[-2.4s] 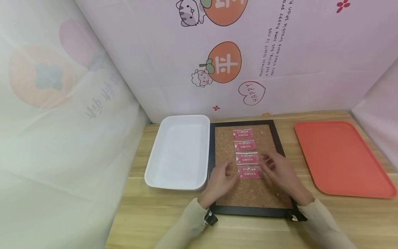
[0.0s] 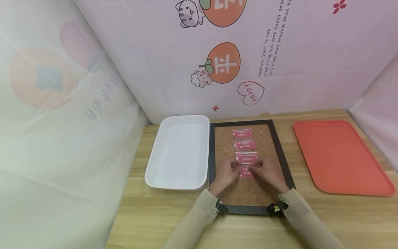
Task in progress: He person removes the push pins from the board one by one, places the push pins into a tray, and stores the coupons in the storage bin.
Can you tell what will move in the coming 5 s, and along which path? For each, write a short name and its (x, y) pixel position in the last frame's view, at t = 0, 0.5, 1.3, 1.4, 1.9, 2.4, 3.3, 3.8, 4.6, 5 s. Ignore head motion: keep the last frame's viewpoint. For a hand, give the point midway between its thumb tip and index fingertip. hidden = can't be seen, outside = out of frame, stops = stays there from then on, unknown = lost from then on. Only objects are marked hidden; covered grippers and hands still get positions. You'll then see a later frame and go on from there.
pink coupon: (247, 172) (246, 171) (247, 171) (247, 172) (247, 172) (249, 169) (232, 155) (214, 146) (191, 140) (191, 141)
small push pin: (248, 167) (248, 167) (248, 167) (248, 167) (249, 166) (252, 165) (267, 155) (280, 154) (303, 154) (308, 155)
left hand: (245, 167) (245, 166) (245, 167) (245, 167) (247, 168) (248, 165) (228, 149) (210, 142) (187, 138) (187, 139)
right hand: (254, 168) (254, 169) (254, 169) (254, 169) (254, 168) (256, 165) (272, 155) (284, 154) (306, 153) (313, 155)

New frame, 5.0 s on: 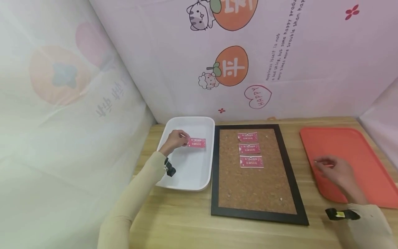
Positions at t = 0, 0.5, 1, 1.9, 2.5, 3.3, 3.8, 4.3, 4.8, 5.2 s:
pink coupon: (197, 142) (196, 149) (199, 153) stops
small push pin: (315, 162) (324, 165) (329, 169) (330, 172) hidden hidden (332, 174) stops
left hand: (192, 140) (191, 144) (191, 150) (190, 151) (191, 147) (220, 144) (232, 147) (242, 150) (247, 151) (247, 151)
right hand: (319, 162) (328, 165) (335, 169) (335, 172) (339, 170) (312, 153) (296, 150) (285, 149) (277, 148) (269, 151)

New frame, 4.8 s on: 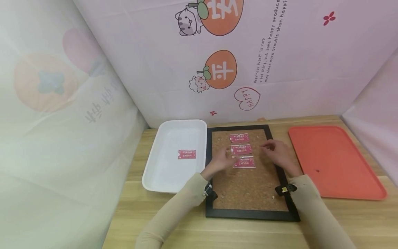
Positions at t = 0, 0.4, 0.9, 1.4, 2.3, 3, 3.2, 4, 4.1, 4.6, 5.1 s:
right hand: (266, 147) (259, 151) (253, 155) (250, 156) stops

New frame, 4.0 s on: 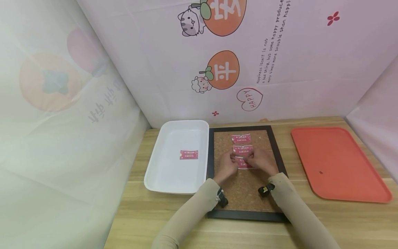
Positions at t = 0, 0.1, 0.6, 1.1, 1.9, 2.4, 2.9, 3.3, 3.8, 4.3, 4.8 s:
pink coupon: (244, 163) (244, 163) (245, 163) (245, 164) (243, 158) (238, 154) (225, 149) (213, 145) (198, 144) (194, 147) (194, 152)
small push pin: (245, 159) (245, 159) (245, 159) (246, 158) (250, 153) (253, 150) (259, 149) (267, 149) (280, 152) (291, 155) (303, 158)
left hand: (241, 160) (241, 160) (241, 160) (242, 159) (238, 154) (232, 151) (220, 146) (208, 143) (194, 142) (190, 145) (191, 149)
right hand: (250, 159) (250, 159) (250, 159) (250, 158) (254, 154) (257, 151) (263, 149) (271, 150) (283, 152) (295, 155) (307, 157)

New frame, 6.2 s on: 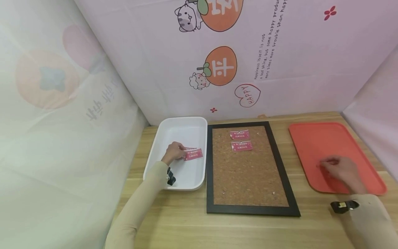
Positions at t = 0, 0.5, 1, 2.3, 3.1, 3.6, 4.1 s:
left hand: (190, 152) (188, 153) (187, 150) (215, 137) (228, 137) (235, 138) (237, 139)
right hand: (326, 162) (326, 163) (329, 159) (287, 138) (267, 137) (255, 140) (248, 141)

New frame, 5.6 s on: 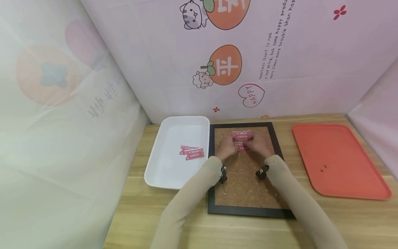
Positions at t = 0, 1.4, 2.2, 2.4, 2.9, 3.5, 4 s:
small push pin: (244, 143) (244, 143) (243, 144) (245, 143) (246, 142) (254, 140) (259, 138)
left hand: (243, 143) (242, 143) (243, 143) (242, 143) (240, 145) (239, 142) (235, 139)
right hand: (249, 143) (249, 142) (249, 144) (249, 143) (251, 142) (257, 140) (262, 139)

